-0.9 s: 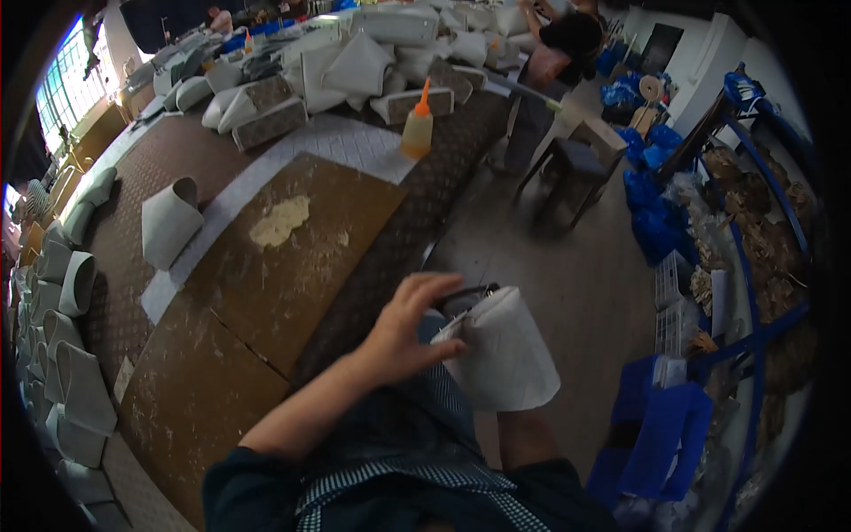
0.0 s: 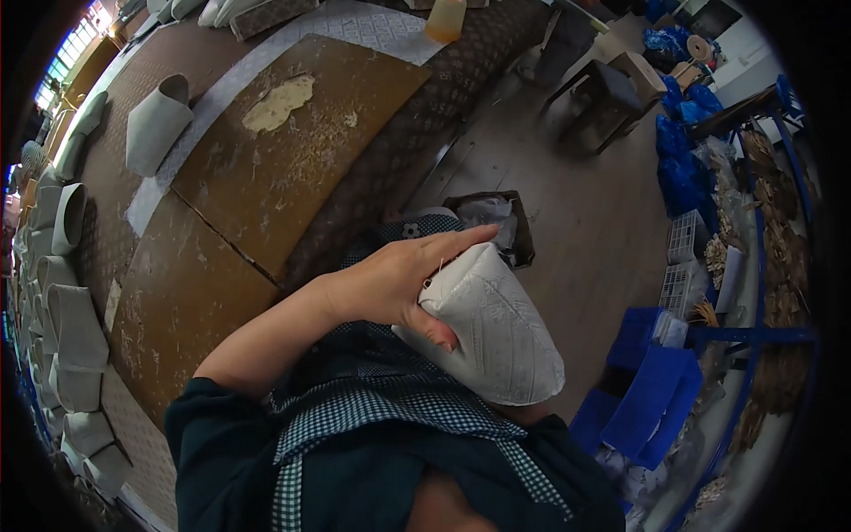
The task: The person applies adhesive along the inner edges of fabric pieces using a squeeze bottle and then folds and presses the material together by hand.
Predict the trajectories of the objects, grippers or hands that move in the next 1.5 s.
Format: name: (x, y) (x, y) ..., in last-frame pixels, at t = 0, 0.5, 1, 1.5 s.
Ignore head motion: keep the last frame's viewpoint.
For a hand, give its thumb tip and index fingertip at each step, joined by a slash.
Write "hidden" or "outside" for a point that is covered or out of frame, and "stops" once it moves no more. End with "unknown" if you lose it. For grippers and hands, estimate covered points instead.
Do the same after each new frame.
white fabric pouch: (489, 330) (479, 311) (462, 301) (271, 40)
left hand: (446, 361)/(491, 220) (428, 361)/(440, 195) (411, 340)/(415, 182) (230, 71)/(221, 26)
right hand: (494, 280)/(449, 248) (480, 274)/(441, 246) (452, 265)/(421, 245) (467, 214)/(453, 203)

